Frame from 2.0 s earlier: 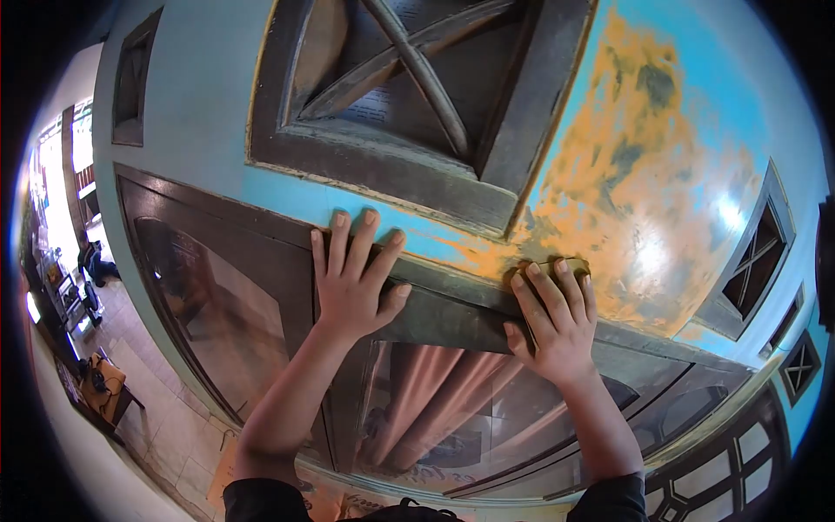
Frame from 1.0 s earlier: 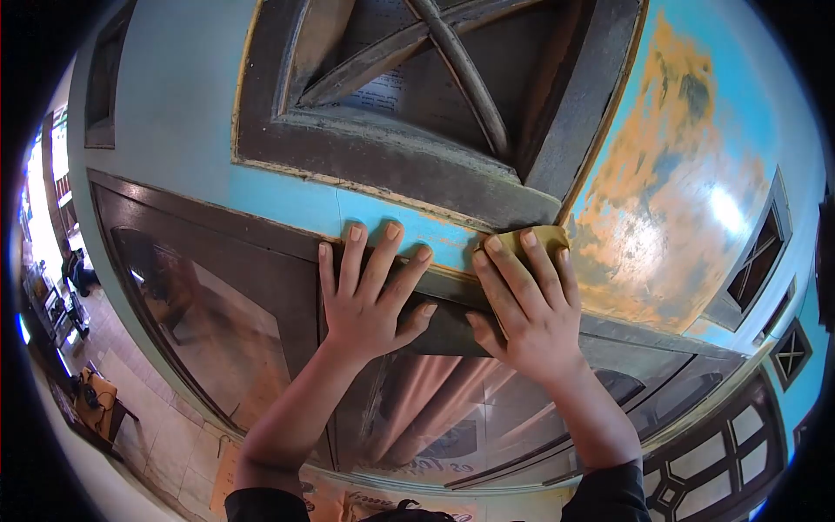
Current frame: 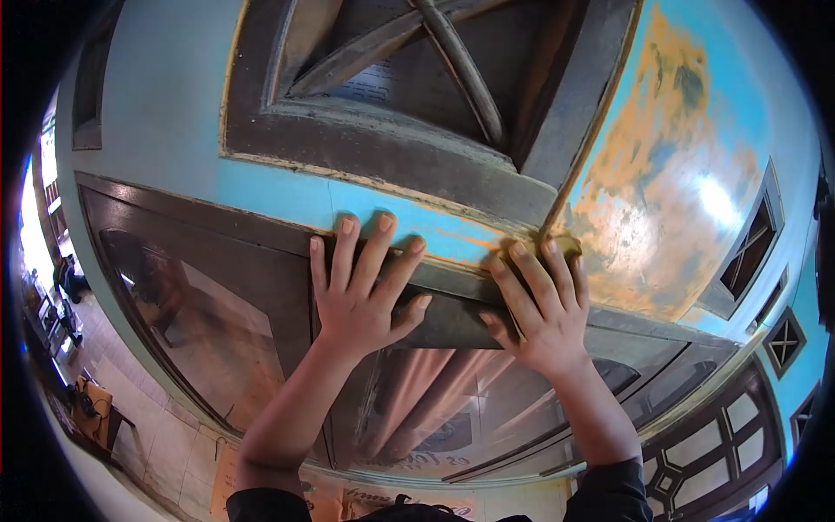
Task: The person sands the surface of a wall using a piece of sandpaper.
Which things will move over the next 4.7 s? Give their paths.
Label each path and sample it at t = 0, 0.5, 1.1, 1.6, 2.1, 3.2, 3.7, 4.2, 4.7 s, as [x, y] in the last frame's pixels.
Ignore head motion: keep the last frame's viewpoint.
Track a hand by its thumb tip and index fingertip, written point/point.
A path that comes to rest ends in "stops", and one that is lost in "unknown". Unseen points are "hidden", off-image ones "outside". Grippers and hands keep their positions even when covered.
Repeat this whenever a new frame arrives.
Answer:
yellow-green sandpaper: [539, 258] [534, 256] [534, 254] [534, 262] [547, 278] [637, 275] [628, 313] [659, 324] [687, 323]
left hand: [422, 291]/[410, 239] [422, 289]/[415, 240] [424, 295]/[409, 240] [421, 294]/[411, 242] [422, 294]/[408, 243] [425, 295]/[395, 238] [530, 336]/[506, 281] [634, 300]/[657, 257] [667, 274]/[687, 233]
right hand: [488, 309]/[494, 262] [485, 311]/[490, 262] [475, 308]/[486, 258] [482, 311]/[491, 265] [486, 319]/[503, 272] [581, 313]/[615, 261] [585, 334]/[621, 300] [624, 336]/[652, 310] [657, 326]/[680, 307]

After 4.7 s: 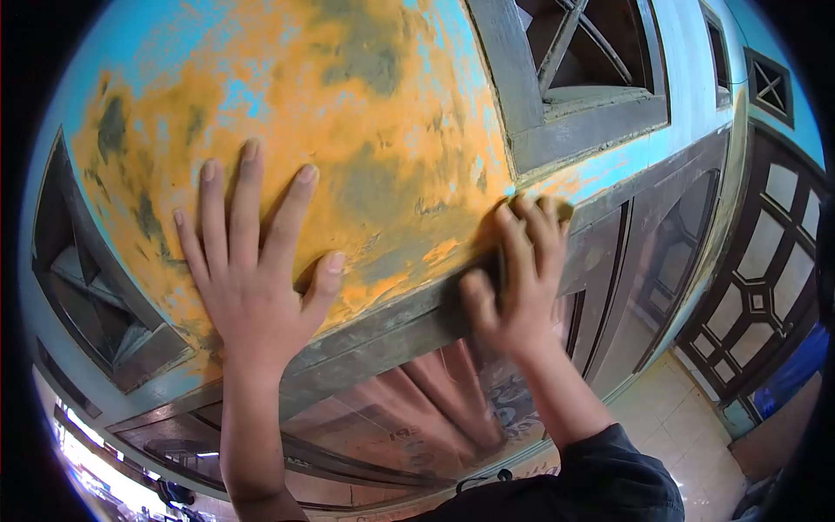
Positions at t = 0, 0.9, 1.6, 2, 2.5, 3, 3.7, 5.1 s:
yellow-green sandpaper: [534, 223] [589, 197] [533, 240] [586, 181] [597, 193] [563, 220] [523, 243] [277, 315]
left hand: [329, 250]/[295, 173] [311, 241]/[274, 161] [306, 243]/[268, 164] [305, 245]/[268, 170] [303, 243]/[267, 164] [309, 245]/[266, 168] [280, 397]/[229, 376] [252, 419]/[229, 388]
right hand: [462, 278]/[488, 217] [541, 241]/[560, 186] [496, 293]/[502, 239] [527, 231]/[551, 170] [551, 234]/[569, 180] [518, 284]/[530, 224] [479, 299]/[513, 224] [279, 372]/[257, 315]

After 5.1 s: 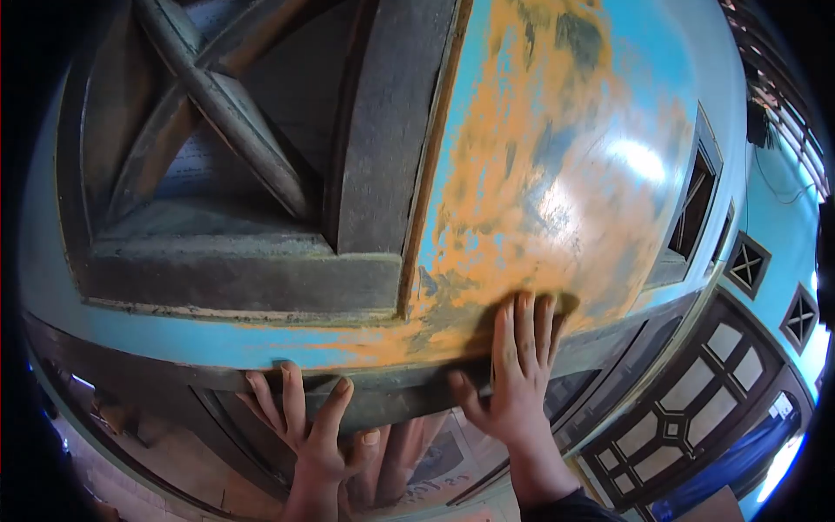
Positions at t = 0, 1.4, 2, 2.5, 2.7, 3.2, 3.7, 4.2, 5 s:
yellow-green sandpaper: [535, 315] [527, 267] [603, 264] [586, 298] [549, 339] [556, 260] [557, 250] [460, 322] [414, 342]
left hand: [368, 427]/[330, 378] [370, 420]/[339, 375] [340, 407]/[301, 359] [338, 404]/[311, 360] [341, 407]/[313, 362] [339, 409]/[313, 367] [342, 404]/[316, 364] [343, 407]/[319, 367] [322, 411]/[288, 365]
right hand: [450, 373]/[496, 306] [440, 358]/[478, 261] [540, 329]/[578, 248] [525, 353]/[575, 281] [487, 392]/[530, 328] [482, 332]/[523, 251] [475, 316]/[511, 242] [400, 397]/[409, 331] [376, 425]/[363, 355]

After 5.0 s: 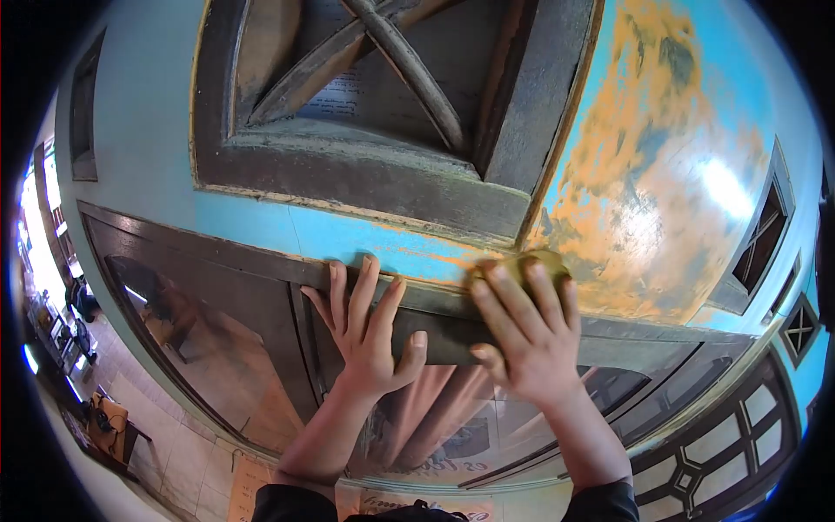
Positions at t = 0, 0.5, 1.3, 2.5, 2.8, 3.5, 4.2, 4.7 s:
yellow-green sandpaper: [519, 278] [515, 284] [500, 274] [472, 276] [480, 279] [637, 313] [629, 301] [633, 182]
left hand: [416, 328]/[398, 280] [420, 326]/[394, 276] [382, 300]/[360, 246] [376, 312]/[365, 249] [374, 311]/[365, 250] [380, 306]/[350, 250] [597, 411]/[626, 360] [635, 270]/[657, 206]
right hand: [466, 347]/[472, 282] [457, 364]/[469, 291] [433, 353]/[446, 280] [404, 351]/[423, 281] [408, 349]/[424, 279] [573, 342]/[618, 301] [630, 333]/[624, 319] [702, 317]/[699, 284]

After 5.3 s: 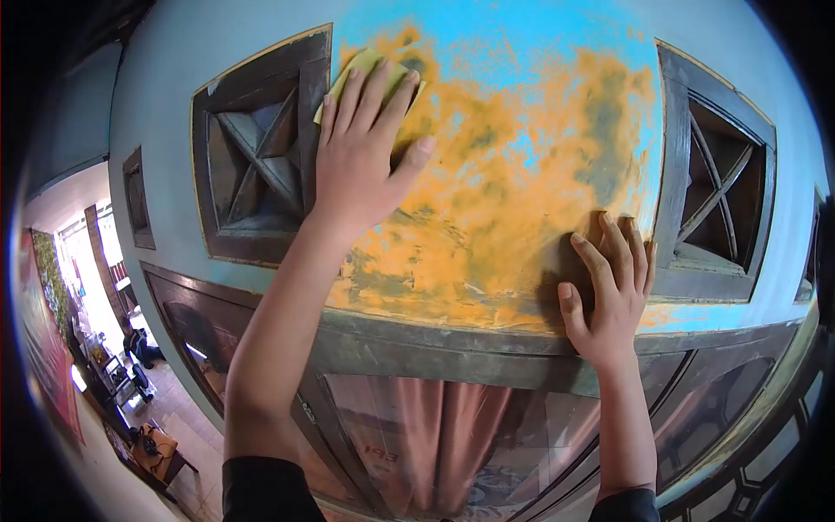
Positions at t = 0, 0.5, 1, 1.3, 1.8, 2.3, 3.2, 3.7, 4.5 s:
yellow-green sandpaper: [369, 94] [364, 61] [469, 107] [499, 81] [412, 42] [415, 34] [360, 208] [356, 211] [250, 284]
left hand: [436, 142]/[420, 75] [421, 100]/[403, 39] [500, 187]/[509, 114] [554, 160]/[549, 86] [480, 102]/[466, 35] [480, 99]/[471, 33] [421, 274]/[394, 204] [420, 281]/[396, 214] [292, 310]/[263, 274]
right hand: [567, 280]/[578, 238] [574, 266]/[580, 213] [581, 274]/[588, 222] [597, 271]/[608, 229] [611, 271]/[630, 229] [600, 290]/[617, 250] [532, 348]/[567, 308] [521, 353]/[562, 315] [471, 353]/[503, 319]

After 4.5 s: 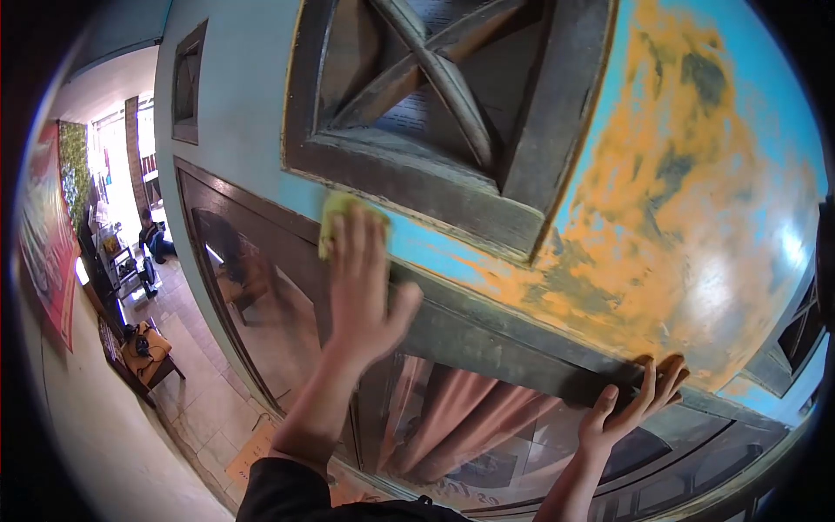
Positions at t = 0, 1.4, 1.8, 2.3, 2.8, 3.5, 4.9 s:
yellow-green sandpaper: [354, 227] [409, 257] [427, 266] [488, 315] [664, 363] [713, 282] [671, 263]
left hand: [416, 283]/[377, 217] [468, 330]/[428, 252] [486, 335]/[447, 262] [513, 363]/[517, 326] [624, 389]/[636, 387] [552, 337]/[578, 303] [425, 295]/[417, 245]
right hand: [618, 386]/[657, 359] [585, 367]/[606, 340] [582, 366]/[604, 339] [601, 415]/[623, 380] [655, 454]/[684, 412] [641, 327]/[663, 264] [597, 326]/[613, 261]

